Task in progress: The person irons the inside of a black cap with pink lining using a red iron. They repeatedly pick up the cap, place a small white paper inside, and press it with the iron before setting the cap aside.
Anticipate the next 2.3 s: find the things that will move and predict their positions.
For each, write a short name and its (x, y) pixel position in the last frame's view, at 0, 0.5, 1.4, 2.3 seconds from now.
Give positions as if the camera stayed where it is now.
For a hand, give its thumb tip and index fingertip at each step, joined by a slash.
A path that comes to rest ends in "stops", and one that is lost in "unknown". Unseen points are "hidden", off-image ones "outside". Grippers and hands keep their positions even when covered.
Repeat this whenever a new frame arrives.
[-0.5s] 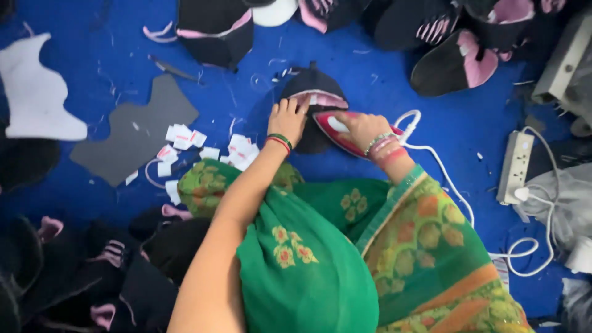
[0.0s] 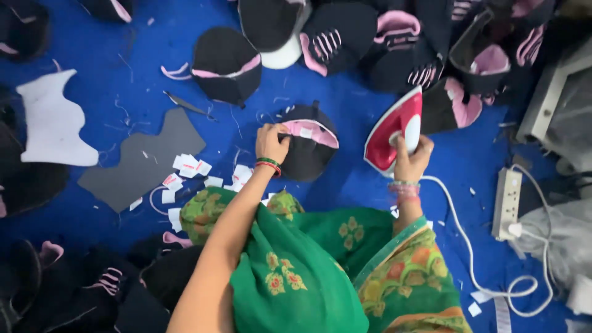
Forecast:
red iron: (394, 133) (406, 160) stops
black cap with pink lining: hidden hidden (152, 133) (345, 166)
right hand: (398, 138)/(414, 136) (394, 172)/(409, 161) (352, 196)/(350, 188) (367, 180)/(372, 177)

